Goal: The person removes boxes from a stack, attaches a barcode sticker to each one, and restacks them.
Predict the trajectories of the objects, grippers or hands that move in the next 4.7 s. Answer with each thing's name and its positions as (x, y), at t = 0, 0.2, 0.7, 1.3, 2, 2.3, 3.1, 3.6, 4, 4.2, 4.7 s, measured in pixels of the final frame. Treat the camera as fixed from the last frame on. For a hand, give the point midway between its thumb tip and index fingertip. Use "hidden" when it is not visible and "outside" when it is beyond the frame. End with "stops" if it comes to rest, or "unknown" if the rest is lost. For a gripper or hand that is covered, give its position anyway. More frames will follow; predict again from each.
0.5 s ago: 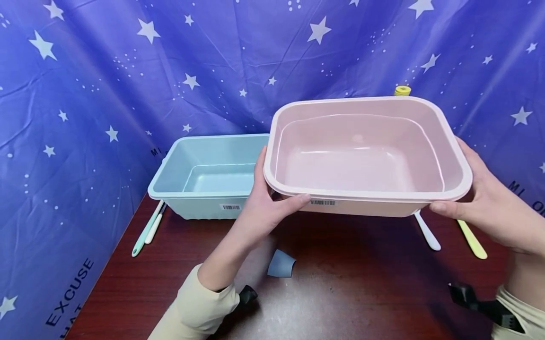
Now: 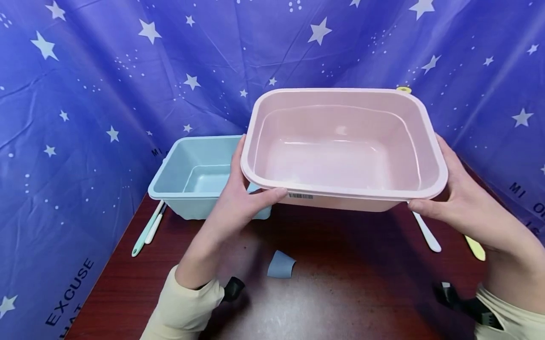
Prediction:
pink plastic tub: (342, 149) (332, 146) (299, 141) (255, 136) (219, 135) (207, 136) (209, 151) (213, 162) (215, 169) stops
left hand: (269, 159) (258, 157) (231, 153) (193, 150) (157, 152) (147, 153) (155, 160) (165, 169) (170, 174) (172, 176) (173, 178)
right hand: (418, 169) (406, 163) (366, 152) (321, 143) (283, 143) (269, 148) (260, 157) (260, 162) (264, 167) (264, 168) (263, 172)

